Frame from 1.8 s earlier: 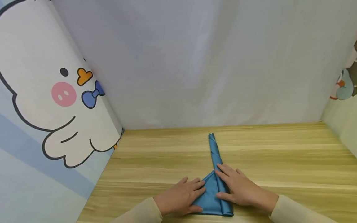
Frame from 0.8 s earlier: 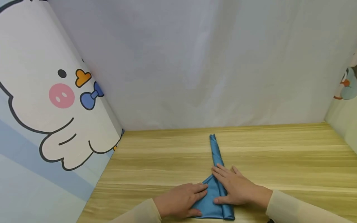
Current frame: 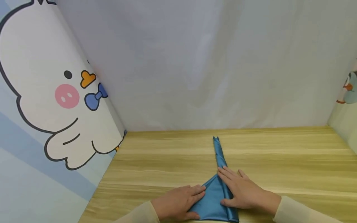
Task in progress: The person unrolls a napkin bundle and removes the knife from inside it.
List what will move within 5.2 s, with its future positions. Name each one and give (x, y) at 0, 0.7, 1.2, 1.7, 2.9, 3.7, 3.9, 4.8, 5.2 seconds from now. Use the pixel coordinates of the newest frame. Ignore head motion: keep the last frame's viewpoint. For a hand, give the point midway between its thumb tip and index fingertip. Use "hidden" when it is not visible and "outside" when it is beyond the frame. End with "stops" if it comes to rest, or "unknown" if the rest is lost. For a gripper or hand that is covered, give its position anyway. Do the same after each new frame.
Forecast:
blue satin napkin: (218, 193) (219, 193) (222, 192) (223, 192) (200, 192) (201, 190) stops
right hand: (213, 182) (218, 182) (225, 181) (228, 182) (206, 183) (195, 181) (195, 182) unknown

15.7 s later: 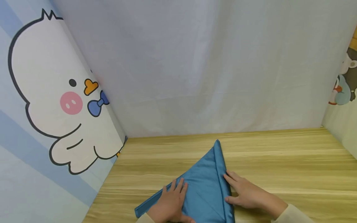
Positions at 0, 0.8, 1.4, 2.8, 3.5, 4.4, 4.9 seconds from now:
blue satin napkin: (201, 190) (198, 190) (199, 190) (200, 189) (201, 190) (196, 191) (192, 191)
right hand: (219, 182) (202, 188) unknown

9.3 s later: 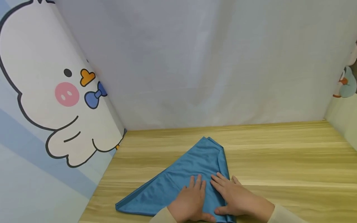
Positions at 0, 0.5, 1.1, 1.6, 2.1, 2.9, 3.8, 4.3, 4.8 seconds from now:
right hand: (206, 191) (212, 189) (219, 189) (223, 188) (225, 187) (225, 186) (221, 190) (224, 189) (226, 189)

